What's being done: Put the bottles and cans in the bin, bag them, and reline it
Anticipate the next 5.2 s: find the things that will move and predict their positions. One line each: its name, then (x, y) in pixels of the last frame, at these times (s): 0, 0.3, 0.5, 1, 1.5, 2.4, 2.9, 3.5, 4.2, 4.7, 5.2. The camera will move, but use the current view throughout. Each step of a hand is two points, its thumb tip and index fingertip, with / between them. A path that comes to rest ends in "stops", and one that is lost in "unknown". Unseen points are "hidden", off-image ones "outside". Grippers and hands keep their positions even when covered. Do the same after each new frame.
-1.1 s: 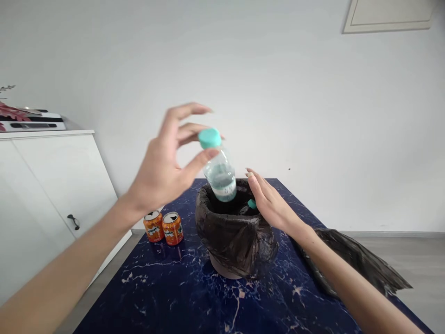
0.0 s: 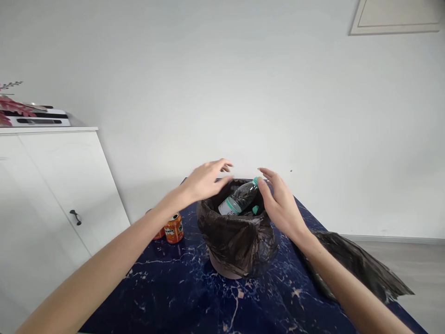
orange soda can: (174, 229) (174, 229) (173, 229) (209, 172) hidden hidden hidden hidden hidden hidden hidden
orange soda can: (159, 233) (159, 233) (159, 233) (159, 233) (159, 233) (174, 172) (241, 196) (242, 205) (242, 205) hidden hidden
black trash bag: (236, 230) (236, 230) (236, 230) (236, 230) (236, 230) (236, 230) (236, 230) (236, 230) (239, 200) (240, 187) (241, 192)
left hand: (234, 177)/(234, 168) (189, 204)/(186, 194) (176, 237)/(182, 216) (208, 170)/(201, 149) (228, 179)/(228, 163) (175, 176)/(165, 160) (242, 204)/(236, 180) (192, 198)/(200, 217) (198, 161)/(194, 167) (166, 160)/(156, 157) (193, 224)/(201, 194)
right hand: (259, 179)/(258, 169) (256, 183)/(252, 174) (256, 183)/(252, 175) (259, 182)/(253, 176) (260, 182)/(254, 178) (260, 182)/(254, 178) (260, 182)/(256, 178) (268, 196)/(262, 200) unknown

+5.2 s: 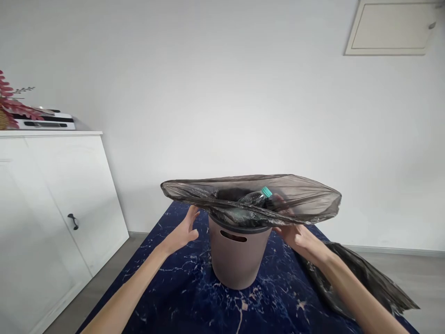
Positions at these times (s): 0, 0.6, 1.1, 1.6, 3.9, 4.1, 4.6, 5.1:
black trash bag: (248, 200) (243, 195) (247, 206) (252, 203) (248, 208) (246, 210) (244, 210) (241, 208)
left hand: (201, 231)/(207, 201) (196, 159)/(212, 157) (239, 174)/(239, 196) (243, 183)/(242, 202) (245, 199)/(235, 188) (236, 191)/(240, 195) (238, 190)/(236, 191) (235, 163)/(244, 175)
right hand: (287, 233)/(268, 206) (299, 156)/(273, 156) (266, 157)/(265, 180) (284, 199)/(265, 169) (231, 175)/(227, 175) (236, 175)/(243, 192) (246, 182)/(248, 178) (243, 172)/(247, 176)

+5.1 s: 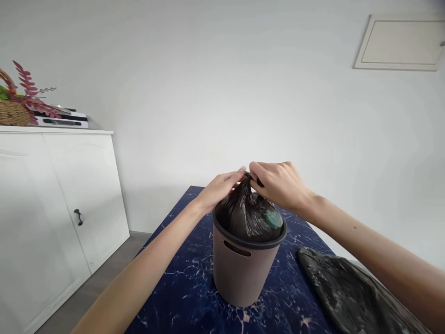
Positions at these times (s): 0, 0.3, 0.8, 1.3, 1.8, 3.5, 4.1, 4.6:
black trash bag: (249, 212) (249, 214) (249, 216) (250, 220) (251, 222) (325, 199) (310, 223) (296, 218)
mauve plastic waste bin: (244, 261) (244, 261) (244, 261) (244, 261) (244, 261) (244, 246) (240, 235) (214, 226)
left hand: (246, 168)/(253, 180) (250, 174)/(249, 180) (241, 178)/(237, 184) (233, 180)/(230, 186) (238, 176)/(236, 183) (256, 248)/(248, 238) (246, 231)/(239, 223) (219, 216)/(216, 213)
right hand: (253, 177)/(257, 181) (251, 183)/(252, 182) (258, 195)/(252, 187) (276, 209)/(278, 204) (244, 209)/(249, 206) (348, 167)/(347, 170) (301, 200)/(304, 204) (269, 208)/(274, 209)

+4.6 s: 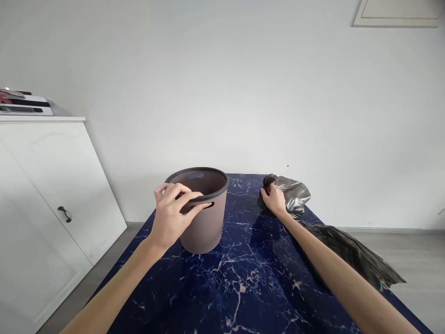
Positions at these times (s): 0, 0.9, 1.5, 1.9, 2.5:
black trash bag: (286, 196) (271, 200) stops
spare black trash bag: (348, 255) (348, 255) (339, 262) (302, 262) (285, 274)
mauve plastic waste bin: (201, 212) (189, 211) (191, 212) (202, 207) (207, 207)
left hand: (206, 201)/(202, 198) (190, 204)/(186, 200) (193, 221)/(152, 189) (205, 234)/(174, 202) (213, 285)/(217, 273)
right hand: (260, 189)/(265, 189) (298, 219)/(297, 211) (319, 274)/(318, 255) (289, 294)/(286, 267) (297, 273)/(294, 257)

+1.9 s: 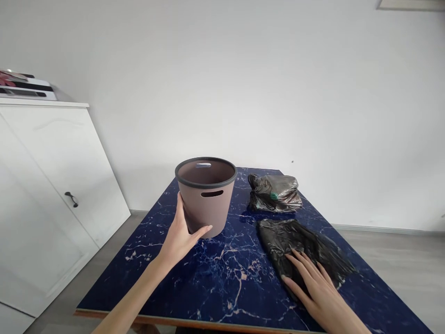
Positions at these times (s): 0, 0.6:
spare black trash bag: (303, 254) (286, 264)
left hand: (209, 223)/(179, 191) (216, 270)/(220, 260)
right hand: (288, 283)/(286, 258) (298, 263)/(296, 248)

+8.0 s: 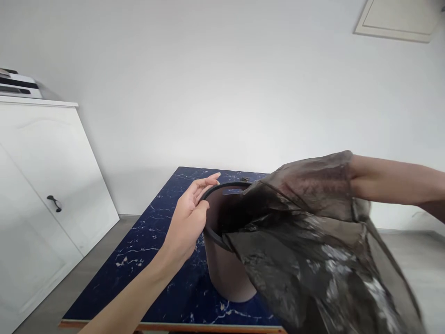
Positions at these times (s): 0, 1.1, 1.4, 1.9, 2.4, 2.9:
spare black trash bag: (316, 246) (278, 209) (255, 206) (243, 195) (242, 199) (242, 207)
mauve plastic waste bin: (231, 243) (233, 234) stops
left hand: (208, 205)/(220, 186) (269, 198)/(272, 172) (213, 192)/(215, 224) (192, 175)/(204, 185) (195, 191)/(202, 190) (213, 245)/(215, 247)
right hand: (283, 184)/(281, 181) (245, 127)/(217, 155) (244, 154)/(240, 161) (240, 159)/(236, 164) (261, 175)/(254, 179) (289, 237)/(292, 230)

